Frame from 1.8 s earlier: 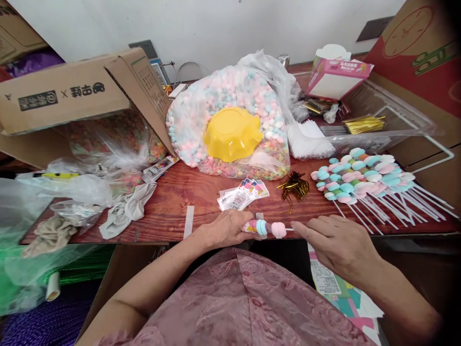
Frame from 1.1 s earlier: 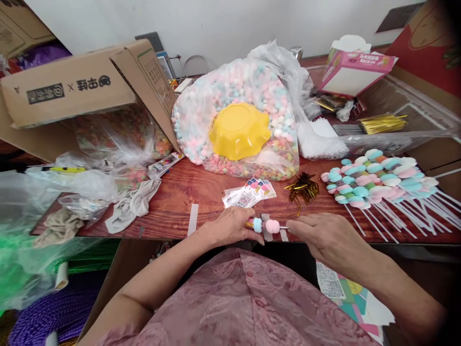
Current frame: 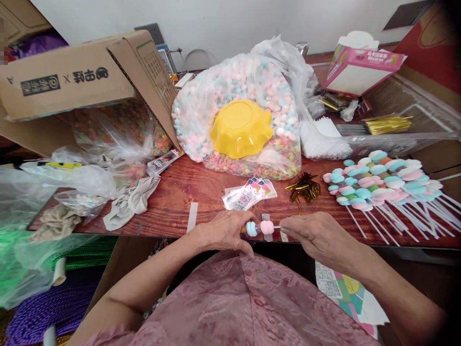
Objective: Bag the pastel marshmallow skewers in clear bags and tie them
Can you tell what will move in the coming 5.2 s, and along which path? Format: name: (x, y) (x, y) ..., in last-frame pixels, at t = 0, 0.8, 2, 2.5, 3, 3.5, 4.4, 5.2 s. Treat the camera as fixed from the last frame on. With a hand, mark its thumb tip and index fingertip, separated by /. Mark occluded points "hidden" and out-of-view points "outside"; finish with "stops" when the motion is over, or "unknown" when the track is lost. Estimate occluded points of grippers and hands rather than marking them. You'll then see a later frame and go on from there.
pastel marshmallow skewer: (253, 228) (266, 220) (237, 201) (233, 203) (232, 201) (236, 205) (238, 201) (237, 199)
clear printed candy bag: (244, 229) (219, 186) (211, 173) (209, 173) (206, 177) (212, 180) (214, 180) (218, 179)
left hand: (256, 258)/(255, 228) (269, 226)/(275, 210) (225, 170)/(222, 185) (223, 175)/(223, 186) (215, 172)/(223, 185) (212, 178)/(225, 192) (222, 182)/(240, 198) (220, 175)/(229, 186)
right hand: (296, 229)/(285, 238) (271, 224)/(268, 235) (257, 218)/(251, 220) (249, 221)/(247, 231) (258, 220)/(246, 214) (251, 218)/(253, 229) stops

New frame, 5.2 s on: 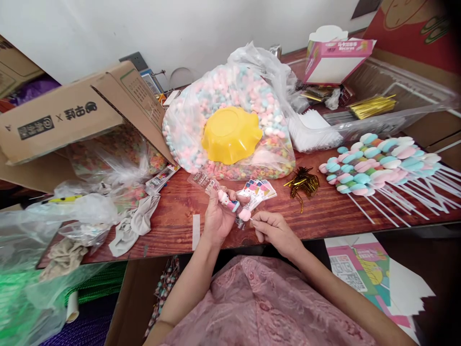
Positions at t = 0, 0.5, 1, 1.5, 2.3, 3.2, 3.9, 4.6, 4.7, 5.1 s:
pastel marshmallow skewer: (235, 207) (237, 208) (233, 210) (226, 206) (230, 205) (225, 208) (225, 209) (224, 197) (223, 197) (253, 195)
clear printed candy bag: (212, 189) (208, 193) (211, 193) (203, 190) (208, 197) (214, 204) (216, 204) (220, 193) (219, 194) (255, 190)
left hand: (215, 185)/(225, 195) (221, 187)/(223, 194) (226, 195)/(230, 201) (220, 190)/(223, 202) (216, 187)/(230, 205) (207, 185)/(212, 199) (210, 186)/(216, 200) (242, 199)/(245, 215) (243, 200)/(245, 217) (260, 243)/(244, 251)
right hand: (251, 222)/(256, 233) (258, 218)/(255, 225) (247, 223)/(251, 237) (250, 222)/(252, 233) (262, 219)/(259, 227) (270, 224)/(260, 224) (260, 231)/(255, 237) (247, 222)/(240, 225) (246, 222)/(240, 225) (258, 226)/(241, 224)

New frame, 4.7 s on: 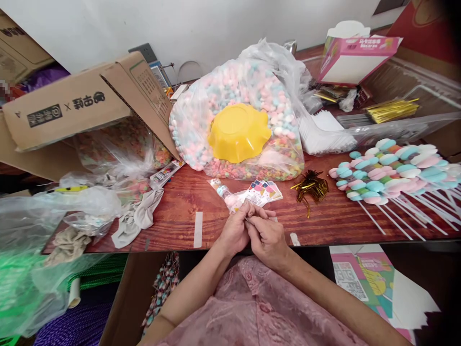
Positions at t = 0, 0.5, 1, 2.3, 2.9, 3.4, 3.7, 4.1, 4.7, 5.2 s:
pastel marshmallow skewer: (228, 197) (260, 197) hidden (256, 211) (248, 204) (257, 205) (268, 199) (282, 193) (329, 183) (305, 187)
clear printed candy bag: (224, 193) (263, 192) hidden (259, 207) (251, 197) (260, 198) (271, 190) (285, 183) (335, 176) (311, 181)
gold twist tie: hidden hidden hidden hidden hidden (313, 201) (322, 194) (318, 201) (367, 194) (319, 209)
left hand: (249, 201)/(250, 218) (266, 247)/(247, 253) (245, 229)/(244, 231) (247, 223)/(244, 235) (246, 216)/(248, 223) (253, 218)/(254, 224) (268, 217)/(270, 223) (284, 208)/(286, 211) (322, 197)/(321, 202) (304, 205)/(300, 211)
right hand: (251, 224)/(244, 226) (263, 229)/(246, 225) (257, 225)/(258, 230) (316, 213)/(312, 213) (318, 201)/(315, 206) (311, 194)/(310, 198) (326, 194)/(329, 194) (326, 198)/(328, 196) (371, 191)/(378, 192) (325, 214)/(331, 215)

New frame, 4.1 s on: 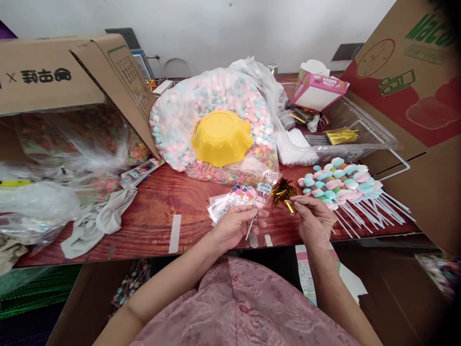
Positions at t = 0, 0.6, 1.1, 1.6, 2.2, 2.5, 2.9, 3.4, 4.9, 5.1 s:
pastel marshmallow skewer: (261, 197) (298, 190) (281, 193) (254, 205) (249, 209) (241, 204) (248, 206) (246, 208) (265, 241) (273, 275)
clear printed candy bag: (264, 188) (303, 185) (285, 188) (258, 199) (253, 205) (244, 198) (252, 201) (250, 204) (273, 239) (284, 278)
gold twist tie: (290, 206) (325, 201) (290, 212) (256, 221) (247, 226) (252, 221) (239, 224) (234, 224) (241, 247) (243, 262)
left hand: (263, 211)/(263, 214) (292, 202)/(292, 206) (280, 209)/(275, 214) (251, 222)/(253, 227) (242, 223)/(242, 232) (238, 218)/(236, 227) (242, 221)/(243, 226) (238, 226)/(241, 229) (244, 249)/(240, 255) (245, 264)/(243, 266)
right hand: (296, 203)/(298, 202) (328, 198)/(333, 199) (295, 217)/(299, 218) (262, 224)/(262, 225) (246, 225)/(247, 230) (255, 223)/(254, 226) (244, 231)/(239, 225) (240, 230)/(230, 224) (251, 245)/(247, 248) (256, 264)/(247, 262)

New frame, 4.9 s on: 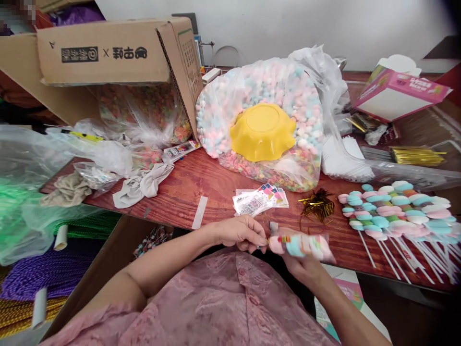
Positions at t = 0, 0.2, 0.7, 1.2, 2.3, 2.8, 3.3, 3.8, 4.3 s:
pastel marshmallow skewer: (294, 246) (299, 282) (302, 309) (293, 304) (279, 199) (281, 204) (271, 203) (315, 192) (283, 191)
clear printed candy bag: (304, 246) (313, 290) (318, 320) (306, 316) (284, 194) (287, 200) (274, 199) (345, 191) (290, 168)
gold twist tie: (266, 244) (267, 258) (269, 274) (265, 269) (268, 216) (266, 220) (262, 218) hidden hidden
left hand: (269, 247)/(263, 251) (270, 260)/(265, 262) (273, 284)/(265, 279) (268, 277)/(263, 275) (270, 211)/(265, 220) (267, 216)/(258, 228) (262, 214)/(260, 211) (294, 203)/(333, 194) (280, 210)/(291, 188)
right hand: (275, 245)/(269, 247) (280, 265)/(269, 260) (290, 279)/(276, 280) (272, 264)/(274, 275) (273, 216)/(271, 218) (267, 222)/(265, 218) (264, 218)/(263, 223) (319, 201)/(316, 204) (293, 204)/(282, 208)

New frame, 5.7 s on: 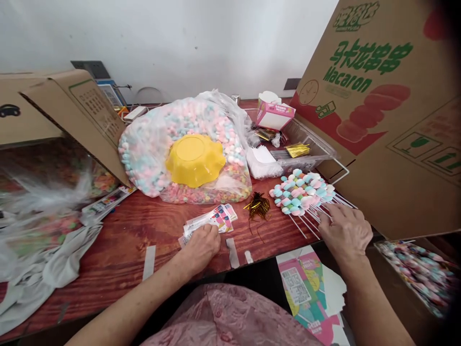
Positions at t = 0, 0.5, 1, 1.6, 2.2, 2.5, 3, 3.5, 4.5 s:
pastel marshmallow skewer: hidden hidden (279, 219) (251, 228) (248, 235) (250, 234) (241, 239) (230, 240) (219, 234)
clear printed candy bag: (209, 225) (209, 225) (210, 224) (210, 227) (210, 228) (208, 230) (214, 231) (213, 238) (211, 235)
left hand: (209, 241)/(212, 243) (208, 233)/(211, 235) (206, 235)/(211, 236) (209, 234)/(214, 234) (210, 234)/(212, 235) (210, 234)/(212, 235) (212, 238)/(216, 240) (218, 257)/(219, 233) (226, 247)/(221, 242)

